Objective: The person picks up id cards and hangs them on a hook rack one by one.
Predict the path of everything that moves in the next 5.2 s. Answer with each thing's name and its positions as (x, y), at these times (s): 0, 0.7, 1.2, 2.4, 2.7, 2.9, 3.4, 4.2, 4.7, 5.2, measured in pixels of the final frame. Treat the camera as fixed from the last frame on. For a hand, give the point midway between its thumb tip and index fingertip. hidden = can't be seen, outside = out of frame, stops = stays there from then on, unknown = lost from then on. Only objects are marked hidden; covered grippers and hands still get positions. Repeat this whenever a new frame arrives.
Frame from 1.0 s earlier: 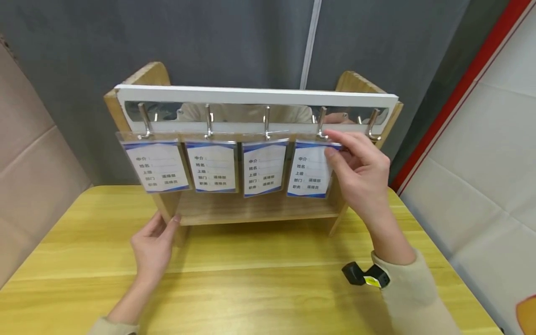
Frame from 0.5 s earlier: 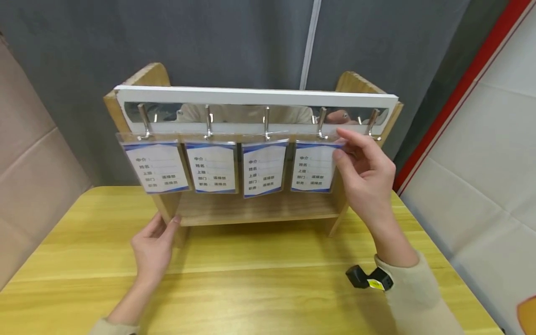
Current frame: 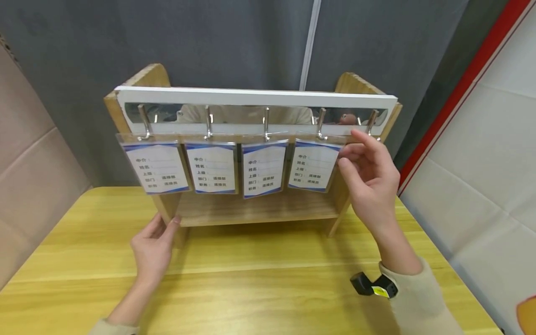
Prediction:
right hand: (349, 146) (359, 166) (366, 175) (397, 208) (392, 216) (390, 220) (393, 227) (396, 231) (393, 234) (394, 238)

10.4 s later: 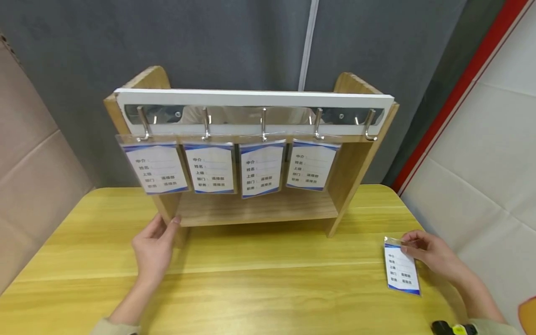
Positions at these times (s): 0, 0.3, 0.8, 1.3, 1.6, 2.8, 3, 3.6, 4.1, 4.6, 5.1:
white and blue ID card in clear sleeve: (401, 267) (400, 265) (395, 260) (387, 255) (384, 250) (380, 236) (379, 234) (376, 221) (371, 212) (366, 204) (367, 186)
right hand: (404, 248) (402, 245) (400, 240) (396, 236) (393, 232) (390, 213) (389, 210) (390, 198) (390, 189) (385, 180) (388, 161)

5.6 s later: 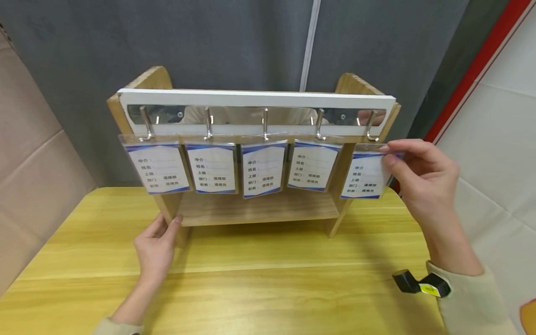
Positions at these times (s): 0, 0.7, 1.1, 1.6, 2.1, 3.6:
white and blue ID card in clear sleeve: (366, 173) (365, 173) (363, 174) (360, 172) (357, 167) (357, 163)
right hand: (390, 150) (387, 143) (384, 142) (379, 141) (381, 141) (388, 182)

